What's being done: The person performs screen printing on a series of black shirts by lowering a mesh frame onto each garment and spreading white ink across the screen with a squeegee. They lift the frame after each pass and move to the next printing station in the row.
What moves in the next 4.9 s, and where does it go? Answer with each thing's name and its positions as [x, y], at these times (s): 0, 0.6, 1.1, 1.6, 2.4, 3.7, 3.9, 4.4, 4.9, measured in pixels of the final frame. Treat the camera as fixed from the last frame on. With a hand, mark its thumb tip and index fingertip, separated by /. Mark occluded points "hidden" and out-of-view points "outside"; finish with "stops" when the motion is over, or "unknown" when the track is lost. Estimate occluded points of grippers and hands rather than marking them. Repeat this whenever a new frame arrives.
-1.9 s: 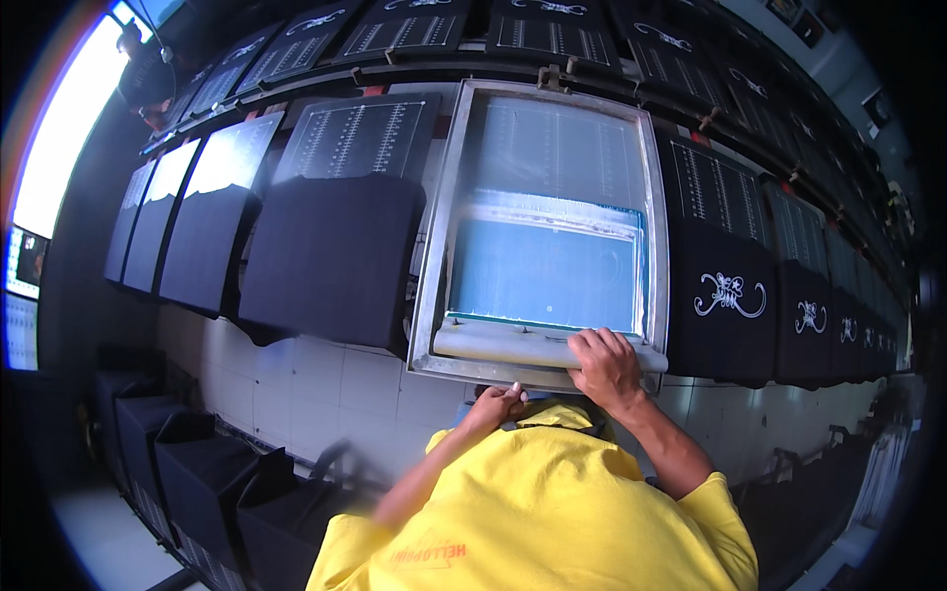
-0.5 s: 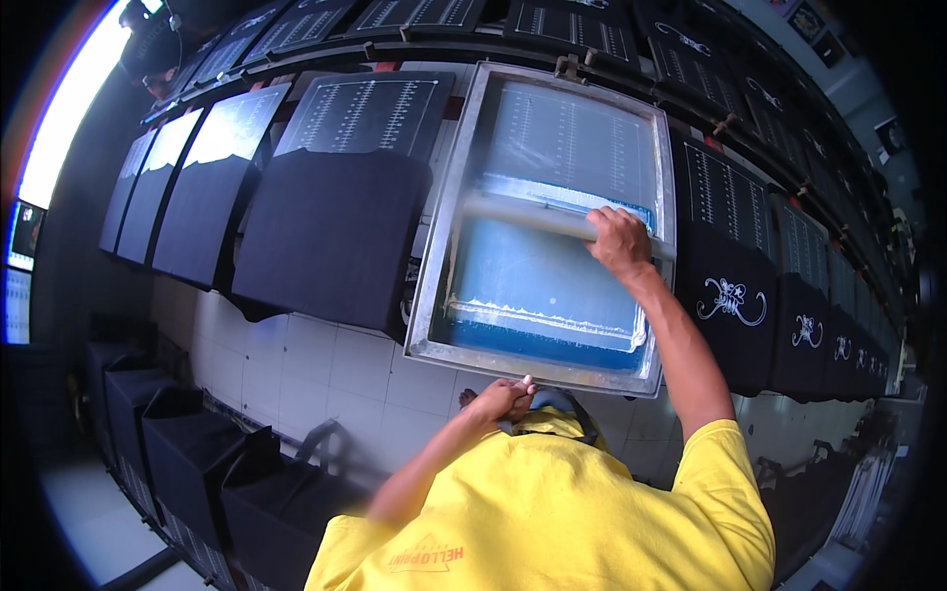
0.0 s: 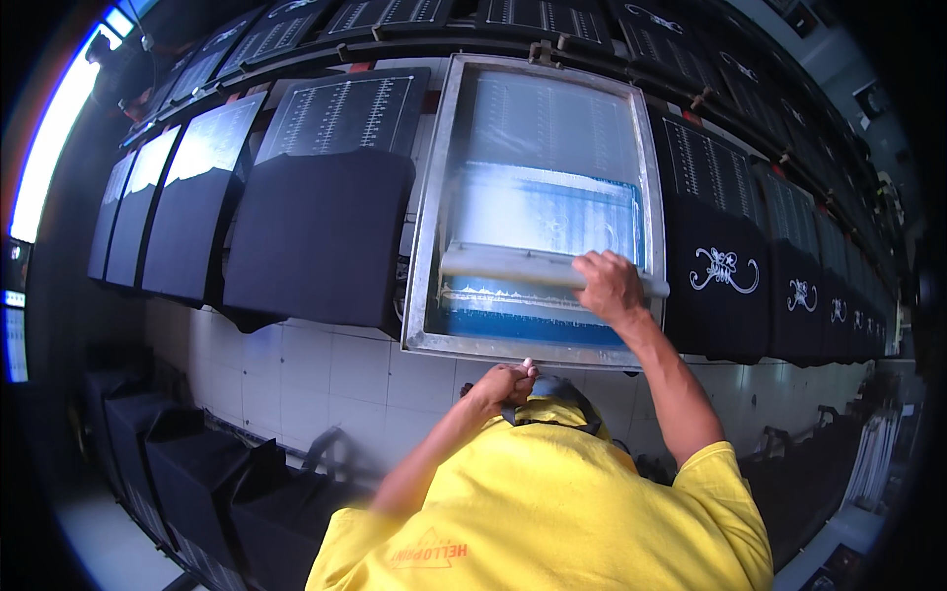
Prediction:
metal squeegee with green blade: [550, 272] [546, 324] [549, 321] [544, 295] [552, 214] [548, 202] [550, 198] [540, 335] [544, 282]
left hand: [528, 362]/[529, 374] [528, 361]/[528, 372] [468, 336]/[473, 302] [454, 300]/[465, 279] [453, 212]/[463, 200] [459, 194]/[466, 185] [456, 190]/[464, 185] [441, 343]/[452, 313] [445, 282]/[461, 263]
right hand: [577, 285]/[578, 268] [584, 337]/[577, 322] [585, 332]/[575, 307] [632, 313]/[627, 297] [638, 240]/[635, 230] [632, 220]/[630, 211] [636, 221]/[632, 211] [630, 350]/[625, 336] [631, 299]/[630, 286]

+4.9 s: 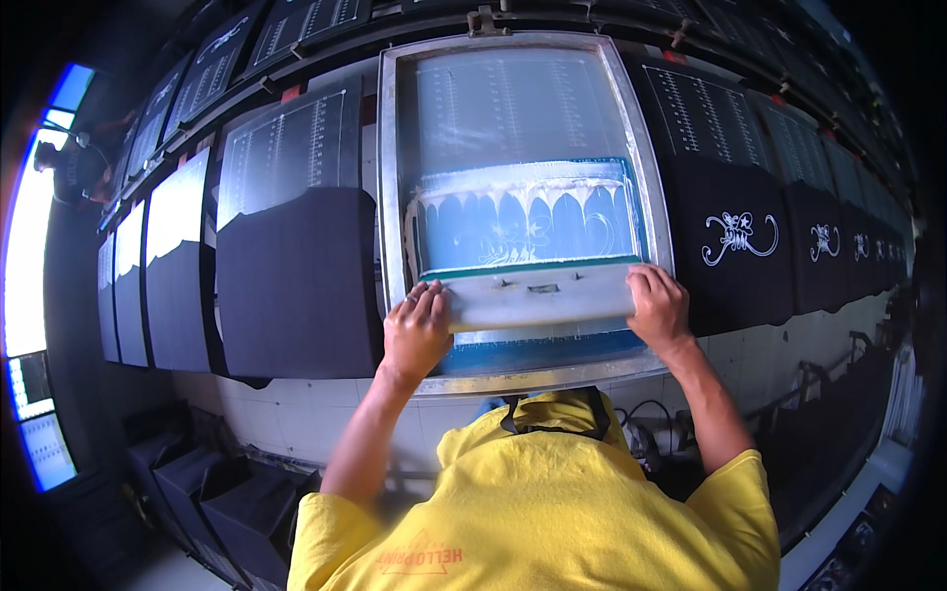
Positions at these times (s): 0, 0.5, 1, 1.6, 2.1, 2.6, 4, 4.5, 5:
metal screen printing frame with blue mesh: [519, 199] [519, 199] [519, 199] [519, 199] [519, 199] [519, 199] [380, 223] [293, 237] [295, 229]
metal squeegee with green blade: [536, 294] [528, 209] [525, 182] [540, 344] [538, 350] [536, 349] [409, 382] [320, 368] [318, 359]
left hand: [429, 316]/[440, 293] [420, 231]/[428, 214] [403, 206]/[413, 191] [448, 379]/[450, 348] [417, 354]/[398, 329] [394, 342]/[392, 338] [283, 366]/[290, 361] [225, 354]/[234, 352] [224, 345]/[234, 343]
right hand: [637, 293]/[633, 281] [627, 204]/[624, 194] [642, 182]/[639, 174] [619, 359]/[626, 336] [672, 311]/[677, 296] [670, 297]/[669, 292] [576, 322]/[575, 307] [452, 315]/[454, 304] [448, 303]/[452, 293]

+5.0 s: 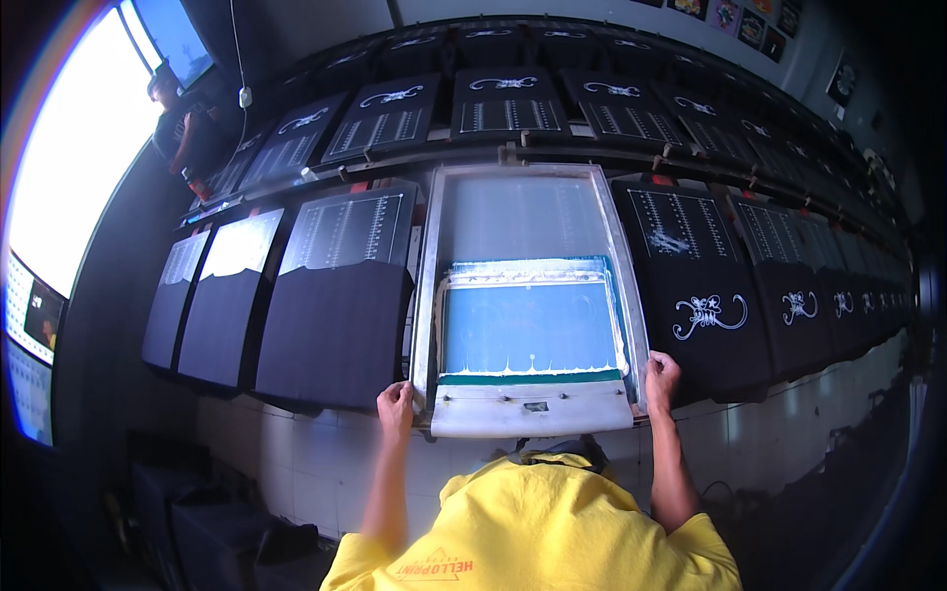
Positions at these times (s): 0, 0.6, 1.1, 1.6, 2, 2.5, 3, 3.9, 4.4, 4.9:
metal screen printing frame with blue mesh: [527, 284] [521, 284] [520, 285] [524, 296] [528, 295] [527, 297] [529, 303] [525, 292] stops
metal squeegee with green blade: [533, 405] [523, 405] [518, 404] [521, 404] [524, 396] [528, 397] [528, 398] [535, 275] [533, 286] [533, 391]
left hand: [406, 382]/[411, 384] [406, 384]/[408, 391] [391, 382]/[391, 383] [505, 446]/[510, 449] [503, 424]/[520, 437] [499, 436]/[504, 452] [504, 427]/[518, 441] [520, 429]/[514, 456] stops
right hand: [649, 357]/[649, 351] [638, 359]/[637, 354] [631, 361]/[637, 352] [548, 432]/[530, 400] [544, 404]/[538, 378] [541, 403]/[536, 387] [548, 400]/[541, 388] [557, 278]/[555, 265] [553, 292]/[552, 280] [559, 402]/[554, 387]

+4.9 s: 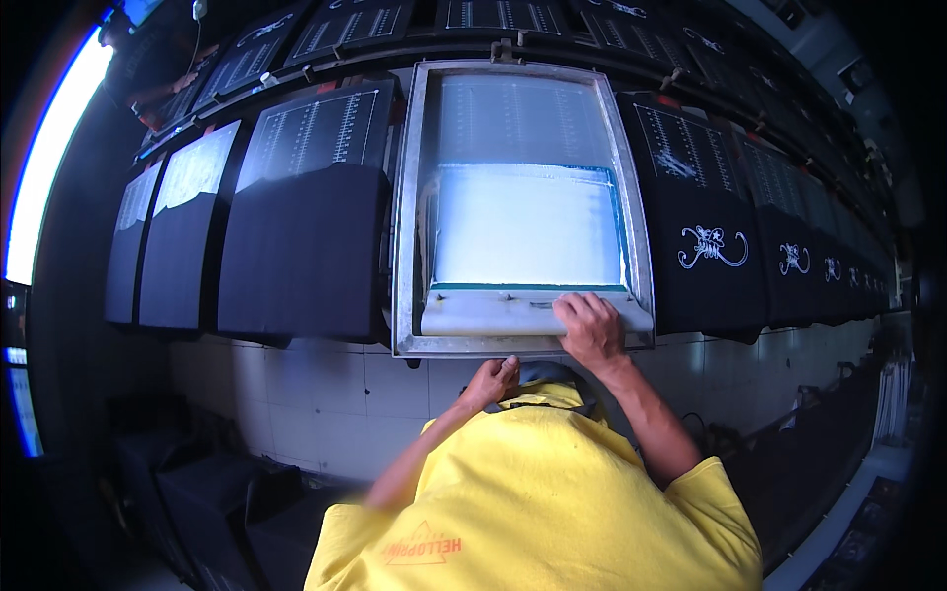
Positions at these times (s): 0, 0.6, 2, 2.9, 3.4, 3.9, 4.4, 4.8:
metal squeegee with green blade: [536, 310] [530, 327] [534, 326] [531, 307] [528, 266] [529, 189] [532, 282] [531, 309]
left hand: [517, 353]/[508, 382] [514, 378]/[514, 381] [436, 363]/[429, 326] [427, 315]/[440, 298] [428, 278]/[443, 253] [427, 193]/[440, 182] [426, 290]/[442, 268] [431, 327]/[445, 299]
right hand: [566, 324]/[561, 306] [545, 359]/[563, 321] [623, 340]/[631, 309] [625, 318]/[620, 297] [621, 278]/[614, 263] [615, 197]/[610, 189] [630, 294]/[620, 274] [625, 315]/[618, 300]

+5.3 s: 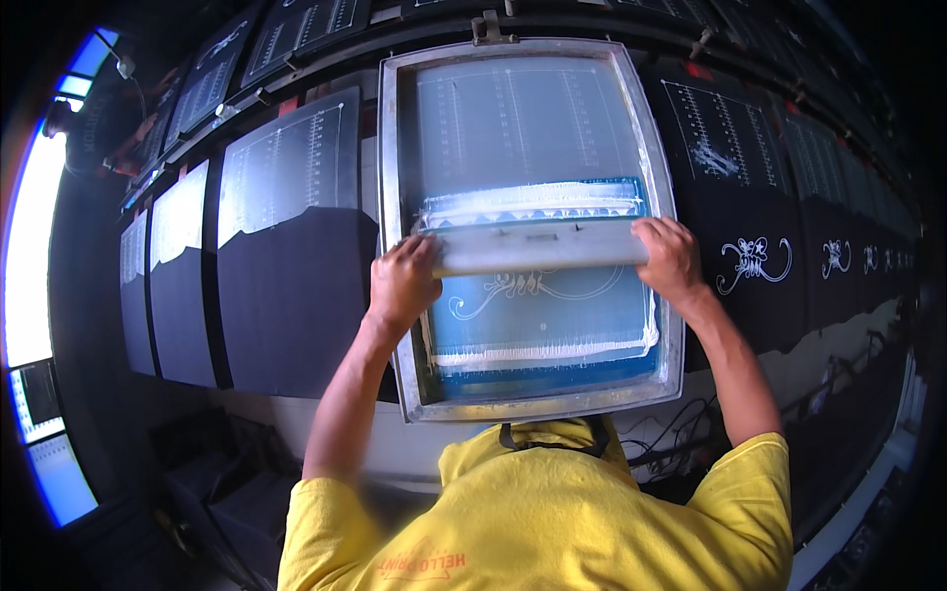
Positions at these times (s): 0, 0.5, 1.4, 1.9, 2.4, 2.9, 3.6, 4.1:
metal squeegee with green blade: [539, 245] [538, 229] [542, 329] [534, 220] [547, 287] [544, 374] stops
left hand: [424, 267]/[434, 245] [413, 251]/[428, 231] [434, 350]/[444, 324] [414, 243]/[427, 228] [418, 309]/[432, 287] [445, 407]/[458, 372] [400, 357]/[395, 339] [397, 347]/[397, 339]
right hand: [647, 246]/[639, 233] [653, 233]/[647, 219] [651, 330]/[644, 316] [642, 214]/[635, 205] [665, 281]/[656, 267] [630, 390]/[635, 365] [681, 315]/[679, 308] [680, 307]/[676, 306]

